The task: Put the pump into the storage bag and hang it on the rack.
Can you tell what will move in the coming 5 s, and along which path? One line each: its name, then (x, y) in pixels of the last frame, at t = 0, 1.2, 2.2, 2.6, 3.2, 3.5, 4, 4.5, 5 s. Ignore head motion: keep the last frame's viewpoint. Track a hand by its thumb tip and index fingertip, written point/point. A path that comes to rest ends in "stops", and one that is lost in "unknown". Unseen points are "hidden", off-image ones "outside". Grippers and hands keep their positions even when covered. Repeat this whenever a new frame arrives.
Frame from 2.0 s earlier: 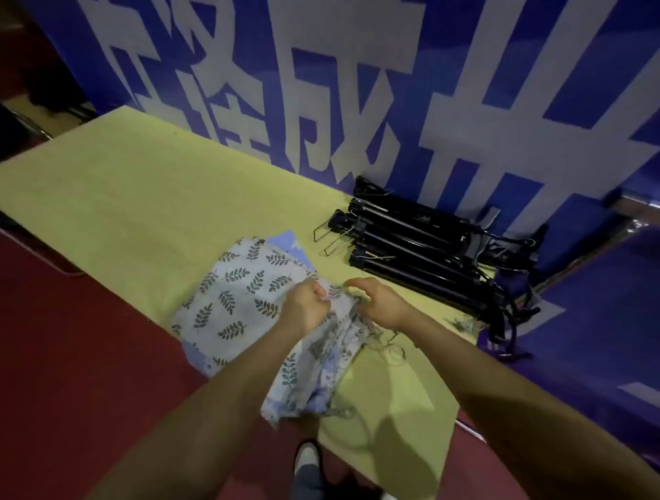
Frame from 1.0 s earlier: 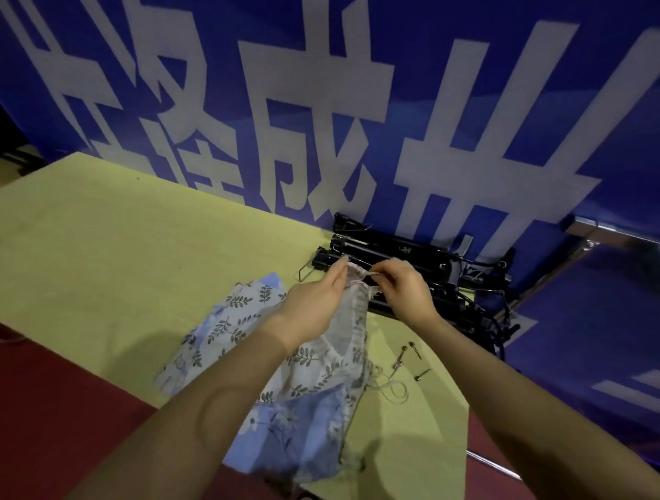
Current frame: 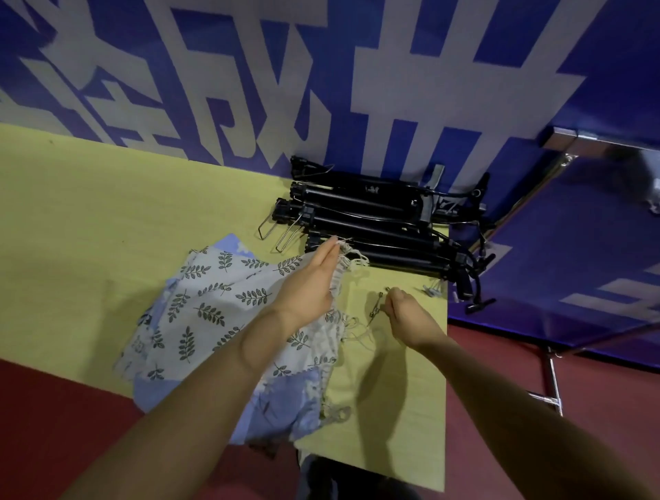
white leaf-print drawstring bag: (235, 312) (256, 285) (289, 263) (283, 265) (259, 278) (265, 290) (251, 273) (251, 283) (248, 273)
small black hand pump: (382, 190) (382, 190) (384, 195) (384, 169) (388, 217) (391, 234) (377, 217) (314, 142) (285, 129)
left hand: (320, 291)/(337, 242) (253, 216)/(257, 160) (292, 201)/(297, 167) (289, 200)/(289, 158) (273, 213)/(262, 145) (295, 238)/(304, 166) (305, 219)/(306, 203) (300, 192)/(277, 178) (277, 186)/(258, 183)
right hand: (390, 304)/(387, 306) (297, 205)/(288, 198) (368, 190)/(365, 173) (363, 174)/(370, 149) (372, 230)/(372, 196) (362, 244)/(355, 217) (335, 233)/(332, 201) (329, 220)/(345, 187) (302, 181)/(300, 175)

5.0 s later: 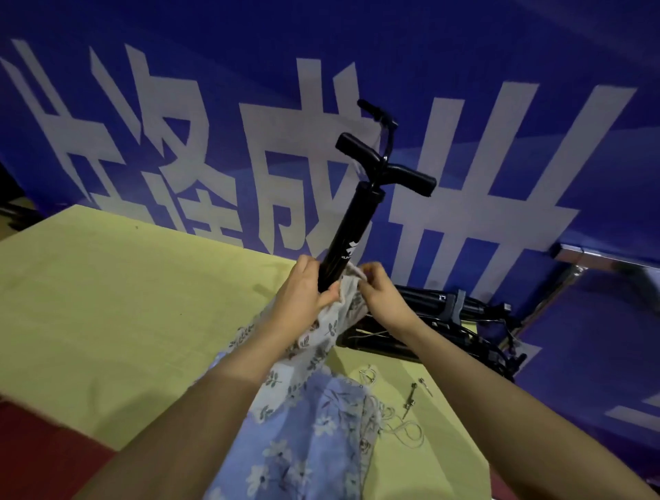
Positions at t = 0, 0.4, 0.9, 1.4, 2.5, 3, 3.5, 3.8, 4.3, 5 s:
white leaf-print drawstring bag: (304, 350) (314, 356) (308, 363) (311, 346) (319, 338) (318, 339) (307, 348) (307, 341) (324, 329) (521, 349)
small black hand pump: (349, 237) (357, 260) (347, 275) (323, 268) (324, 228) (309, 228) (315, 228) (327, 223) (321, 195) (608, 200)
left hand: (337, 278)/(321, 275) (336, 291)/(326, 275) (365, 279)/(358, 228) (328, 255)/(323, 234) (318, 242)/(322, 244) (355, 249)/(351, 238) (361, 248)/(344, 253) (344, 247)/(338, 245) (331, 225)/(327, 221) (637, 231)/(615, 221)
right hand: (356, 275)/(353, 270) (344, 268)/(347, 250) (325, 306)/(328, 286) (346, 297)/(342, 297) (351, 254)/(346, 272) (381, 220)/(370, 234) (388, 172)/(370, 189) (393, 150)/(371, 169) (418, 124)/(392, 139) outside

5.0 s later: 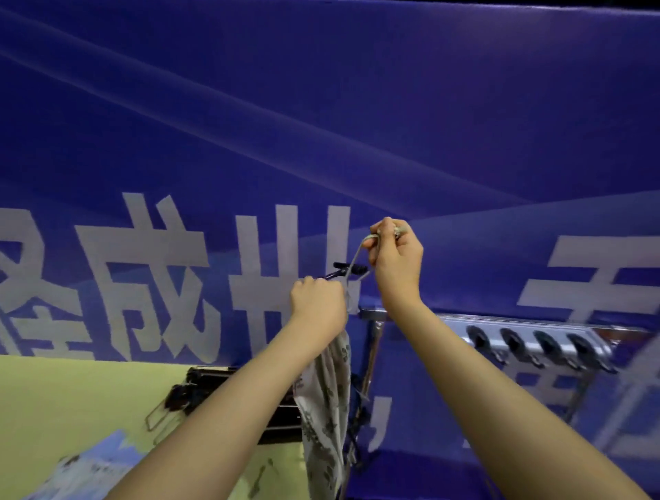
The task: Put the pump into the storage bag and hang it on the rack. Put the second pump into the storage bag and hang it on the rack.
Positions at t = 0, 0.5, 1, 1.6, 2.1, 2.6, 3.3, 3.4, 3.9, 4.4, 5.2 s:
white leaf-print drawstring bag: (325, 402) (453, 468) (417, 462) (393, 461) (411, 458) (407, 446) stops
small black hand pump: (338, 276) (439, 414) (446, 431) (408, 430) (422, 426) (412, 421) stops
blue floral drawstring bag: (88, 479) (88, 479) (88, 479) (88, 479) (88, 479) (88, 479) outside outside outside outside outside
left hand: (331, 297)/(329, 292) (472, 380)/(459, 391) (446, 361)/(455, 368) (416, 366)/(419, 371) (399, 379)/(407, 379) (272, 416)/(277, 415) outside outside (152, 466)/(165, 451) (135, 482)/(160, 411) (203, 465)/(211, 416)
right hand: (388, 219)/(373, 232) (472, 316)/(467, 329) (470, 360)/(474, 371) (437, 356)/(435, 362) (427, 369)/(426, 380) (300, 411)/(297, 418) (189, 499)/outside (187, 490)/(182, 495) (193, 432)/(196, 428) (208, 434)/(210, 433) (272, 466)/(259, 456)

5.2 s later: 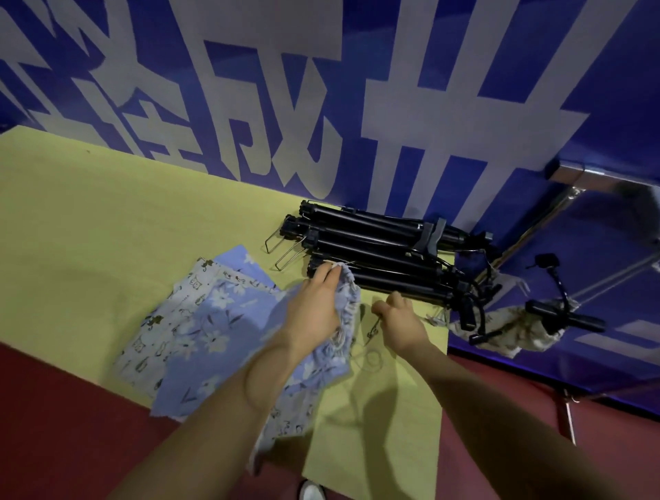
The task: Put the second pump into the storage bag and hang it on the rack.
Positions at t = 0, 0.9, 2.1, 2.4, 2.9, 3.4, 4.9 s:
blue floral drawstring bag: (253, 340) (285, 335) (302, 335) (298, 345) (299, 343) (303, 333) (288, 312)
black hand pump with long hose: (390, 267) (390, 267) (393, 262) (390, 263) (393, 261) (391, 249) (385, 266)
left hand: (329, 304)/(337, 260) (293, 279)/(308, 230) (294, 262)/(297, 245) (294, 260)/(299, 257) (308, 257)/(310, 225) (303, 252)/(315, 231) (292, 247)/(310, 234)
right hand: (389, 317)/(375, 303) (321, 283)/(321, 283) (359, 262)/(358, 244) (350, 266)/(356, 246) (364, 265)/(368, 245) (366, 251)/(366, 218) (354, 265)/(364, 231)

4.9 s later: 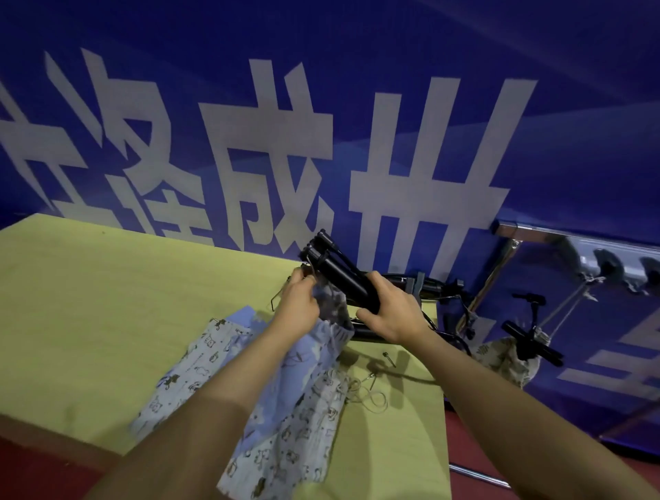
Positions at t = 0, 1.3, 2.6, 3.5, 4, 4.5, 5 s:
blue floral drawstring bag: (289, 371) (285, 380) (282, 371) (316, 341) (303, 339) (303, 343) (314, 334)
black hand pump with long hose: (382, 304) (384, 325) (359, 241) (350, 247) (329, 235) (308, 264) (311, 254)
left hand: (305, 296)/(317, 285) (287, 303)/(286, 272) (324, 287)/(303, 281) (319, 281)/(299, 272) (307, 237)/(301, 195) (286, 276)/(310, 238) (291, 255)/(312, 235)
right hand: (357, 306)/(362, 279) (355, 327)/(348, 296) (328, 297)/(331, 294) (336, 248)/(340, 243) (309, 271)/(316, 244) (320, 291)/(322, 286) (338, 273)/(335, 268)

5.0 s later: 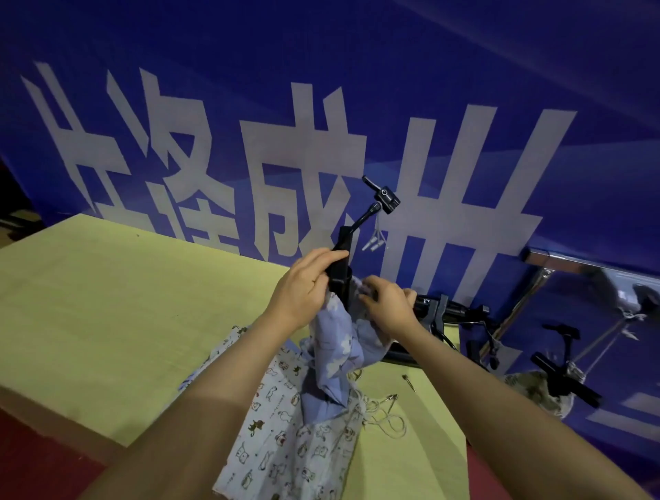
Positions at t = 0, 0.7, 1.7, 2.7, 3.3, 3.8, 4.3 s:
blue floral drawstring bag: (338, 350) (343, 345) (331, 334) (333, 331) (375, 330) (524, 345) outside
black hand pump with long hose: (340, 270) (344, 250) (337, 242) (341, 210) (397, 196) (580, 224) outside
left hand: (322, 271)/(343, 252) (344, 256)/(348, 237) (327, 258)/(343, 240) (357, 227)/(340, 221) (405, 222)/(392, 212) (588, 254)/(563, 238) outside
right hand: (363, 291)/(360, 285) (366, 276)/(366, 284) (373, 226)/(371, 226) (395, 120)/(389, 153) (475, 92)/(472, 129) outside outside

